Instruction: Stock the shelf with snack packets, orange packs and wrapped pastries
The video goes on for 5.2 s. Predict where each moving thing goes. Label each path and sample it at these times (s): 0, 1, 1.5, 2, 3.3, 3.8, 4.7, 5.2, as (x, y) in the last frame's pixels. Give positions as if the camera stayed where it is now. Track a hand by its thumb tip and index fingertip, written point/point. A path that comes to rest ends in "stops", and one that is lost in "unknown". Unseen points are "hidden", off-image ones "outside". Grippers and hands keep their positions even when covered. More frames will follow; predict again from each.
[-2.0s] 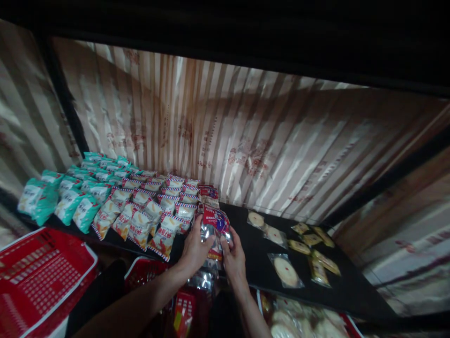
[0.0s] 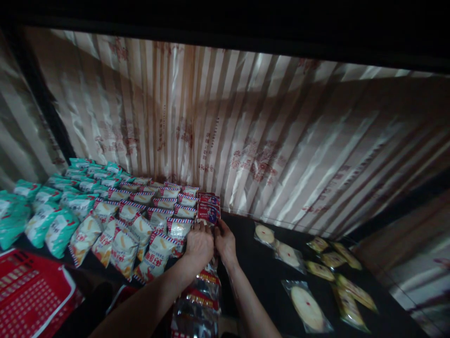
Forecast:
red and silver snack packet: (208, 219) (207, 218) (205, 213) stops
left hand: (209, 236)/(208, 228) (206, 232)/(207, 224) (206, 233)/(207, 222) (208, 233)/(209, 223) (208, 231)/(209, 223) (204, 229)/(208, 221) outside unknown
right hand: (217, 227)/(215, 218) (216, 222)/(215, 215) (216, 212)/(217, 206) (209, 202)/(211, 198) (201, 205)/(202, 200) (208, 203)/(207, 199) outside outside

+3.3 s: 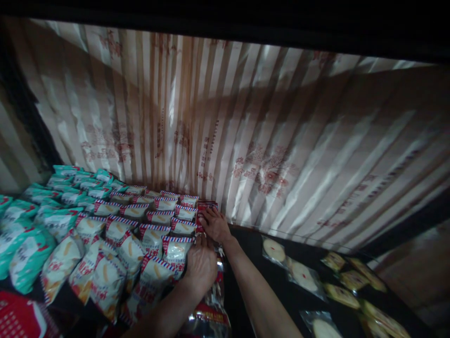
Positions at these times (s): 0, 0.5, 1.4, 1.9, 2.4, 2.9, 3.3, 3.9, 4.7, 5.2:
left hand: (211, 252)/(212, 241) (207, 249)/(210, 239) outside unknown
right hand: (201, 218)/(202, 211) (210, 216)/(209, 211) outside outside outside outside outside outside outside outside/(235, 326)

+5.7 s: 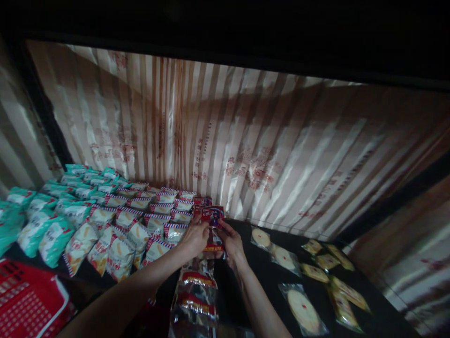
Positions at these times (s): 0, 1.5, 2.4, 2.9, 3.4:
red and silver snack packet: (210, 230) (204, 207) (202, 204) (202, 204) (202, 211)
left hand: (208, 229)/(213, 228) (208, 223)/(206, 209) (205, 230)/(208, 204) (210, 231)/(216, 208) (208, 319)/(225, 286)
right hand: (216, 229)/(217, 220) (207, 208)/(203, 206) unknown

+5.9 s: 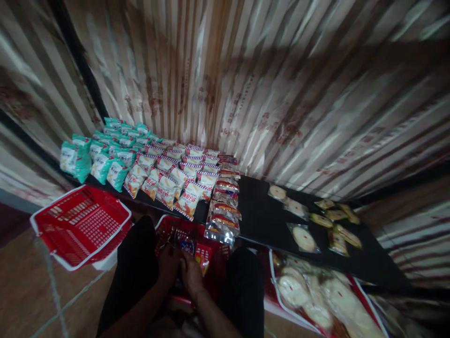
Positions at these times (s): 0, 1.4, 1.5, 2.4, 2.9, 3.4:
red and silver snack packet: (180, 255) (235, 182) (234, 180) (231, 174) stops
left hand: (177, 247)/(179, 250) (232, 198)/(232, 189) (231, 196)/(232, 187) (231, 189)/(230, 182) (231, 192)/(230, 184) (233, 193)/(234, 185)
right hand: (181, 259)/(178, 249) (243, 183)/(240, 179) (243, 182)/(240, 177) (239, 175)/(236, 171) (237, 178)/(238, 171) (239, 179)/(239, 173)

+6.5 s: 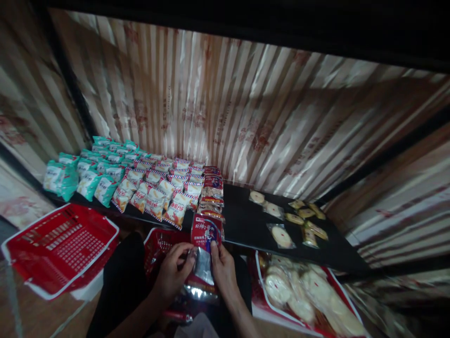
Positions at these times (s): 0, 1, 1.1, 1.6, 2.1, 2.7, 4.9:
red and silver snack packet: (205, 248) (217, 203) (216, 201) (211, 198) stops
left hand: (190, 259)/(194, 248) (210, 210)/(212, 205) (209, 209)/(211, 204) (206, 209)/(208, 204) (207, 210)/(207, 203) (209, 213)/(209, 203) unknown
right hand: (213, 242)/(204, 245) (223, 195)/(223, 192) (221, 193)/(223, 188) (218, 195)/(223, 184) (219, 198)/(219, 191) (216, 197)/(216, 192) (181, 262)/(184, 268)

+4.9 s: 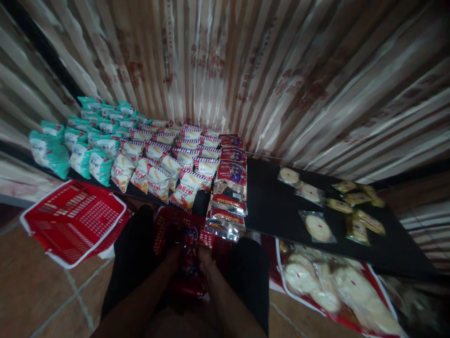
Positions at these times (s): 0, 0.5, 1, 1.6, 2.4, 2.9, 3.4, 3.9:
red and silver snack packet: (189, 252) (183, 251) (179, 258) (205, 256) (270, 311) (273, 276) (280, 243) (255, 203)
right hand: (193, 241)/(196, 247) (190, 249)/(191, 251) (196, 263)/(195, 261) (222, 255)/(225, 251) unknown

